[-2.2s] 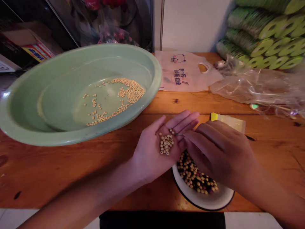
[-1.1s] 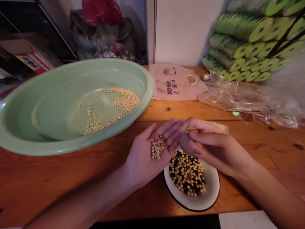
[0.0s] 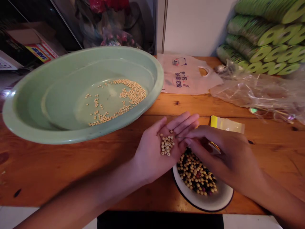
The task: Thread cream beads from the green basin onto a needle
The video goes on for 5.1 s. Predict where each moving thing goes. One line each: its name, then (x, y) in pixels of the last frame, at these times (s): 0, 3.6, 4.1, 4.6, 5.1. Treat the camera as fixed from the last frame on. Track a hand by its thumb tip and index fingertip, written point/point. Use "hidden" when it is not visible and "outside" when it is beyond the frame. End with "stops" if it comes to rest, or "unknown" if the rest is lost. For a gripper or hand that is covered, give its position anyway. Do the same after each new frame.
handful of cream beads: (167, 144) hidden (171, 153) (167, 146) (164, 142)
thin needle: (180, 138) (188, 136) (184, 139) (181, 136) (201, 119)
cream bead: (172, 131) hidden (178, 140) (175, 132) (195, 118)
right hand: (190, 142)/(184, 142) (209, 138)/(207, 152) (203, 147)/(197, 154) (194, 144)/(182, 140) (217, 127)/(204, 110)

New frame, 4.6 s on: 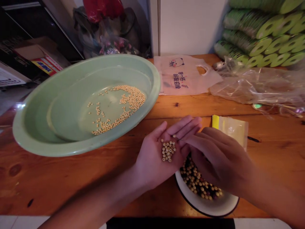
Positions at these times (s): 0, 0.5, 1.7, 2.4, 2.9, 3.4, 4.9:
handful of cream beads: (168, 151) (165, 146) (164, 143) (167, 147) (167, 147) (167, 147) (163, 143)
thin needle: (181, 141) (198, 123) hidden hidden (189, 150) (190, 148) (192, 127)
cream bead: (174, 136) (192, 123) hidden hidden hidden hidden hidden
cream bead: hidden hidden hidden hidden (179, 147) (179, 146) (194, 133)
left hand: (170, 123)/(192, 116) (168, 121)/(183, 113) (166, 121)/(182, 113) (168, 121)/(188, 115) (168, 122)/(188, 114) (168, 122)/(187, 114) (164, 119)/(179, 110)
right hand: (195, 148)/(183, 145) (215, 132)/(201, 114) (208, 143)/(209, 152) (194, 154)/(188, 153) (197, 155)/(195, 156) (196, 152)/(197, 156) (195, 138)/(187, 129)

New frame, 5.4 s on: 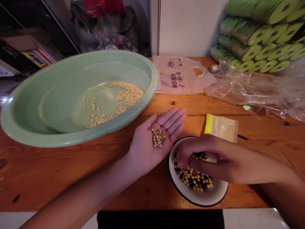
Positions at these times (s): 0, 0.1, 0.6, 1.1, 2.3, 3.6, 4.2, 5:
handful of cream beads: (158, 138) (158, 138) (160, 141) (162, 144) (162, 144) (163, 144) (161, 143) (161, 143)
thin needle: hidden hidden hidden (177, 141) (175, 141) hidden (182, 131) (202, 122)
cream bead: hidden hidden hidden hidden hidden (169, 144) (183, 131) (199, 122)
left hand: (160, 115)/(176, 107) (161, 115)/(176, 108) (163, 117)/(179, 110) (165, 119)/(185, 112) (166, 119)/(185, 112) (165, 119)/(185, 113) (164, 119)/(182, 113) (164, 119)/(181, 113)
right hand: (191, 165)/(185, 170) (191, 164)/(183, 169) (186, 158)/(177, 155) (188, 145)/(179, 145) (187, 146)/(179, 147) (185, 146)/(171, 142) (192, 134)/(180, 127) (196, 126)/(195, 123)

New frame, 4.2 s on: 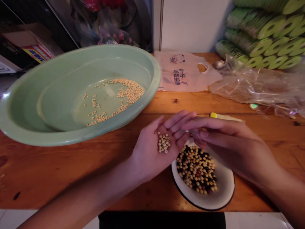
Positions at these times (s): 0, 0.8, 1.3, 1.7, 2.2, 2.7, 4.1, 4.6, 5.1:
thin needle: (187, 131) (209, 122) (217, 117) (196, 143) (184, 148) (174, 153) (177, 141) (188, 134) (218, 126)
cream bead: (187, 131) (205, 121) hidden hidden hidden hidden hidden hidden hidden
cream bead: hidden hidden hidden hidden hidden hidden (172, 141) (184, 136) hidden
right hand: (197, 134)/(185, 127) (201, 125)/(201, 122) (207, 124)/(207, 125) (195, 154)/(193, 169) (186, 158)/(180, 159) (191, 156)/(186, 161) (190, 144)/(183, 146) (192, 136)/(188, 135) (208, 137)/(209, 145)

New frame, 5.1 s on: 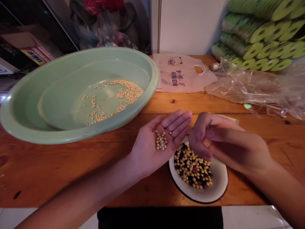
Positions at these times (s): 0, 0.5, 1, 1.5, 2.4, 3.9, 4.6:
thin needle: (210, 123) (192, 128) (179, 131) (177, 134) (176, 133) hidden hidden
cream bead: (170, 132) (170, 132) (170, 133) (171, 133) (171, 133) (191, 131) (187, 141)
right hand: (202, 133)/(202, 140) (193, 146)/(189, 151) (188, 135)/(181, 132) (189, 137)/(184, 140) (187, 136)/(183, 138) (187, 138)/(191, 143) (189, 154)/(180, 114)

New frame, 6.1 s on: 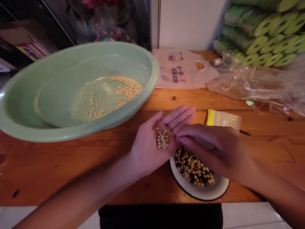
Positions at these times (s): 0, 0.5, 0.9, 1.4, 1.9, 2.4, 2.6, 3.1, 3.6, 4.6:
thin needle: (175, 137) (173, 133) (172, 132) (175, 133) (173, 134) (179, 130) (182, 127) (202, 126) hidden hidden
cream bead: hidden (167, 131) (167, 131) (169, 130) (168, 132) (168, 132) (178, 129) hidden hidden hidden
right hand: (184, 143)/(177, 141) (181, 137)/(182, 145) (180, 140)/(178, 144) (183, 139)/(182, 144) (182, 139)/(180, 143) (180, 138)/(174, 137) (184, 133)/(178, 123) (194, 139)/(192, 151) (183, 147)/(174, 139) (179, 139)/(175, 137)

